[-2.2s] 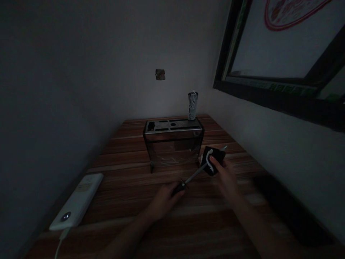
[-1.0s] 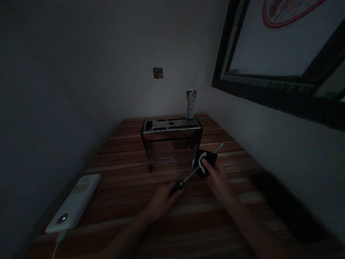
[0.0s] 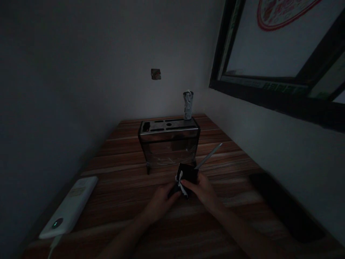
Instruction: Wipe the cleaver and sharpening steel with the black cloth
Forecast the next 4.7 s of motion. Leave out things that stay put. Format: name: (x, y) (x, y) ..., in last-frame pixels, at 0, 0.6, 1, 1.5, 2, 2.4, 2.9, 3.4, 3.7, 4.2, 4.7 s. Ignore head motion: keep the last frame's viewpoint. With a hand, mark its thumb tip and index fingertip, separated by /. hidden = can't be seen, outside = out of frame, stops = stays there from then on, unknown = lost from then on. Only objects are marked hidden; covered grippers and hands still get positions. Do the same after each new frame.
sharpening steel with black handle: (200, 165) (188, 176) (194, 173) (195, 174) (194, 174) (202, 160) (199, 166) (203, 161) (188, 175) (194, 175) (195, 175)
black cloth with white trim: (187, 178) (200, 166) (217, 155) (225, 152) (215, 156) (189, 174) (186, 178) (190, 174) (200, 167) (222, 154) (224, 152)
left hand: (180, 193)/(183, 187) (181, 192)/(182, 190) (181, 193)/(182, 192) (181, 194)/(182, 193) (181, 193)/(182, 192) (180, 192)/(182, 188) (180, 193)/(182, 187) (180, 191)/(183, 187) (181, 192)/(182, 190) (181, 194)/(182, 193) (181, 194)/(182, 194)
right hand: (182, 181)/(184, 174) (196, 166)/(196, 160) (216, 152)/(215, 151) (225, 148)/(225, 146) (215, 152)/(214, 151) (187, 174)/(186, 172) (181, 180)/(182, 176) (187, 174)/(187, 171) (197, 165)/(196, 162) (221, 151)/(221, 148) (224, 149)/(223, 148)

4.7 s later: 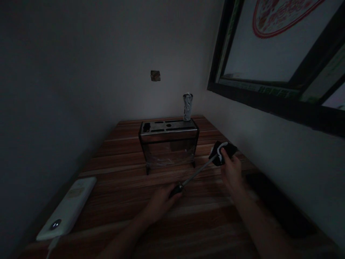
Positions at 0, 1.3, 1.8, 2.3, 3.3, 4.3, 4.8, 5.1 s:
sharpening steel with black handle: (194, 175) (201, 162) (188, 175) (194, 174) (193, 174) (198, 163) (202, 160) (188, 176)
black cloth with white trim: (223, 152) (188, 176) (200, 165) (216, 156) (215, 156) (187, 176) (190, 174) (199, 166)
left hand: (181, 194)/(182, 194) (181, 192)/(183, 187) (181, 191)/(181, 192) (181, 193)/(182, 193) (181, 193)/(181, 194) (180, 192)/(183, 186) (181, 191)/(183, 187) (180, 191)/(181, 191)
right hand: (222, 150)/(221, 148) (183, 178)/(184, 175) (197, 164)/(197, 161) (215, 152)/(216, 150) (214, 153)/(213, 152) (182, 181)/(183, 174) (186, 176)/(186, 170) (196, 165)/(196, 161)

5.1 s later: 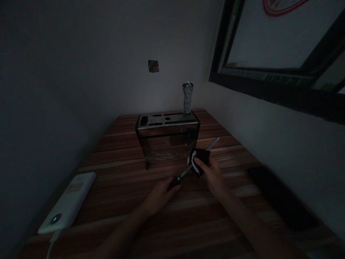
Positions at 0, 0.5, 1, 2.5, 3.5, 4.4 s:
sharpening steel with black handle: (187, 170) (193, 169) (194, 169) (201, 157) (194, 169) (188, 169)
black cloth with white trim: (199, 160) (220, 149) (224, 147) (188, 171) (222, 148) (199, 160)
right hand: (196, 160)/(196, 155) (219, 145)/(219, 143) (224, 143)/(223, 142) (183, 173)/(184, 168) (220, 144)/(221, 142) (196, 158)/(195, 156)

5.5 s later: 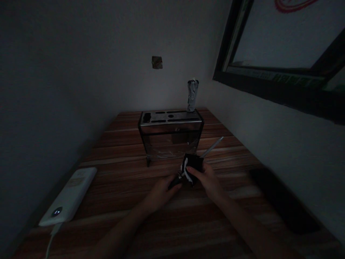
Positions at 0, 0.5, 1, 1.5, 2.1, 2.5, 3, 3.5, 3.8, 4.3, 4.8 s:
sharpening steel with black handle: (205, 153) (195, 167) (196, 169) (185, 172) (201, 158) (206, 151) (195, 167) (196, 169) (195, 168) (200, 158) (200, 158)
black cloth with white trim: (192, 167) (215, 152) (229, 147) (197, 162) (188, 171) (194, 165) (218, 150) (229, 147) (222, 149) (187, 171) (187, 171)
right hand: (188, 168)/(189, 164) (214, 148)/(214, 146) (229, 142)/(227, 141) (192, 163)/(192, 159) (182, 175)/(183, 169) (190, 165)/(190, 162) (216, 147)/(216, 145) (228, 142)/(228, 141) (220, 145)/(220, 144) (183, 174)/(184, 167) (182, 174)/(183, 169)

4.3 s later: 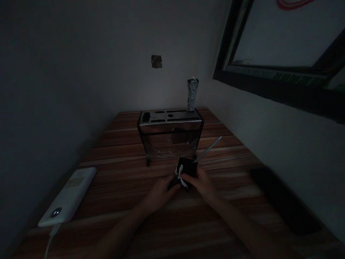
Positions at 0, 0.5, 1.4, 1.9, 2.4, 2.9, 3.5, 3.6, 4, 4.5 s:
sharpening steel with black handle: (200, 158) (200, 158) (195, 166) (196, 169) (193, 166) (200, 158) (201, 156) (201, 156) (189, 168) (196, 167)
black cloth with white trim: (187, 171) (187, 171) (215, 152) (229, 146) (208, 154) (186, 172) (188, 170) (189, 169) (201, 159) (223, 148)
left hand: (180, 185)/(183, 180) (180, 185)/(183, 181) (181, 186)/(182, 185) (181, 188)/(182, 187) (180, 186)/(181, 185) (180, 186)/(183, 180) (180, 185)/(183, 181) (180, 185)/(183, 181) (180, 184)/(181, 184) (181, 187)/(182, 184)
right hand: (182, 174)/(184, 167) (182, 174)/(183, 169) (213, 148)/(214, 146) (229, 142)/(230, 140) (207, 152)/(206, 149) (182, 174)/(181, 170) (184, 171)/(184, 167) (186, 169)/(185, 166) (199, 157)/(198, 154) (222, 144)/(222, 142)

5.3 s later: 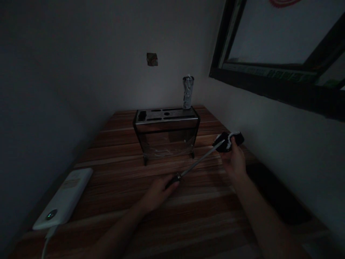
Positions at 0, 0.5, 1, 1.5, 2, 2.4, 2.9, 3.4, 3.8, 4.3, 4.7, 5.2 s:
sharpening steel with black handle: (195, 165) (193, 160) (188, 160) (198, 160) (197, 160) (197, 160) (200, 159) (190, 163) (193, 164) (192, 164) (201, 155) (198, 159)
black cloth with white trim: (229, 141) (223, 143) (195, 159) (184, 172) (184, 172) (184, 171) (186, 170) (204, 154) (219, 145) (214, 147) (187, 167) (185, 170)
left hand: (178, 183)/(180, 184) (176, 181)/(177, 179) (175, 179)/(173, 176) (175, 183)/(176, 178) stops
right hand: (231, 137)/(228, 136) (229, 138)/(222, 137) (194, 157)/(192, 153) (179, 171)/(179, 168) (179, 173)/(178, 171) (179, 173)/(178, 170) (180, 171)/(181, 167) (201, 150)/(202, 146) (219, 141)/(219, 139) (213, 143)/(213, 142) (182, 168)/(183, 163) (179, 173)/(181, 167)

